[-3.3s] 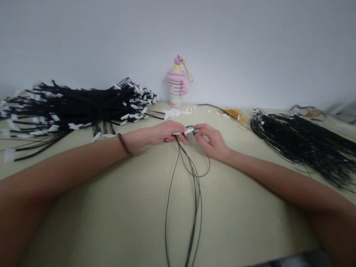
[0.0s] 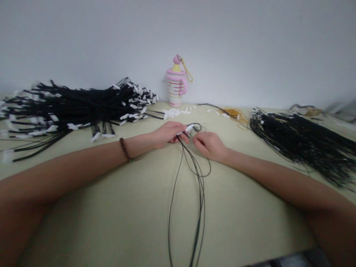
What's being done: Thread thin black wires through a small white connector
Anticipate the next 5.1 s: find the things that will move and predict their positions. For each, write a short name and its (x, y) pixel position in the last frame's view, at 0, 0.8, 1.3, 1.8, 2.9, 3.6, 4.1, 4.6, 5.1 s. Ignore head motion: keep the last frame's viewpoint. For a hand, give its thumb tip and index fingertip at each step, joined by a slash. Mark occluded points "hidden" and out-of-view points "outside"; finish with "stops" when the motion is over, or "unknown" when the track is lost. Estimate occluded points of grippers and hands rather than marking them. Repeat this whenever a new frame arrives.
right hand: (195, 140)/(197, 145) (195, 140)/(197, 145) (196, 140)/(197, 144) (196, 140)/(196, 143) (206, 125)/(201, 119) (185, 147)/(188, 150) (185, 149)/(185, 151) (186, 148)/(186, 152) (187, 146)/(189, 150)

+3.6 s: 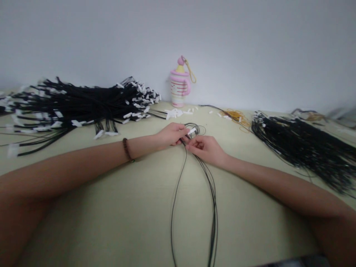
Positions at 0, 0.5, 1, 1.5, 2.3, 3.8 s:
right hand: (187, 148)/(190, 151) (187, 149)/(187, 151) (188, 149)/(188, 152) (189, 146)/(190, 151) (229, 107)/(223, 108) (196, 132)/(193, 136)

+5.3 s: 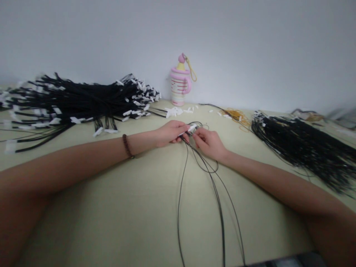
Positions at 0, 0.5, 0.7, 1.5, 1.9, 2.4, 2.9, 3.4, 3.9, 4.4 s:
white connector with thin black wires: (191, 130) (192, 130) (193, 131) (192, 112) (196, 132) (190, 129) stops
left hand: (191, 128)/(190, 134) (192, 129)/(191, 136) (193, 131)/(191, 137) (192, 110)/(189, 120) (195, 134)/(190, 141) (190, 127)/(187, 134) stops
right hand: (195, 136)/(196, 141) (195, 137)/(196, 143) (195, 138)/(196, 144) (200, 138)/(197, 138) (209, 125)/(204, 124) (187, 149)/(192, 154) (189, 142)/(189, 150) (192, 141)/(192, 148) (194, 139)/(196, 144) (236, 96)/(230, 96)

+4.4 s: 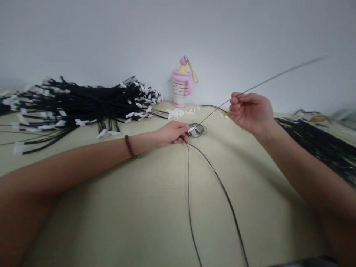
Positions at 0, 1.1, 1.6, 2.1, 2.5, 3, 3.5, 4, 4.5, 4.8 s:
right hand: (238, 97)/(232, 97) (196, 152)/(201, 153) (187, 152)/(189, 162) (194, 152)/(194, 159) (199, 147)/(201, 155) (194, 153)/(197, 152) (197, 154)/(198, 157) (195, 153)/(197, 155) (197, 152)/(199, 157) (200, 146)/(205, 148)

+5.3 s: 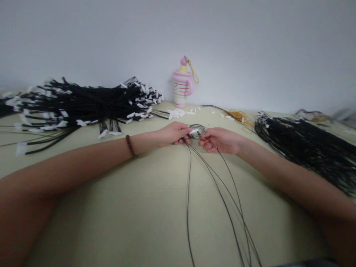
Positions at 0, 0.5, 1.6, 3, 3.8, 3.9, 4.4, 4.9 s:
right hand: (201, 138)/(202, 139) (200, 139)/(196, 141) (188, 152)/(195, 157) (202, 132)/(202, 135) (196, 143)/(198, 148) (196, 143)/(198, 148) (197, 141)/(197, 147) (199, 140)/(198, 147)

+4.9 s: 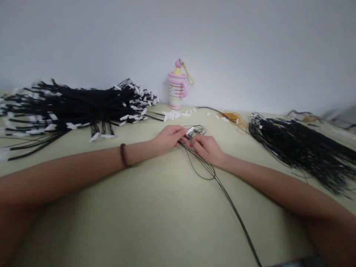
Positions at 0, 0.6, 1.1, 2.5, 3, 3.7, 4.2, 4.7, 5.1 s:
white connector with thin black wires: (190, 132) (191, 133) (188, 124) (187, 118) (189, 136) (187, 136) (184, 129) stops
left hand: (189, 131)/(190, 138) (192, 133)/(189, 142) (189, 122)/(185, 129) (186, 124)/(180, 124) (189, 135)/(183, 143) (188, 133)/(186, 140) (184, 128)/(183, 133) stops
right hand: (194, 142)/(193, 149) (193, 145)/(193, 150) (193, 147)/(189, 147) (189, 144)/(187, 144) (204, 157)/(189, 149) (236, 90)/(232, 91) (201, 140)/(202, 145) (201, 146)/(203, 151) (201, 146)/(203, 151)

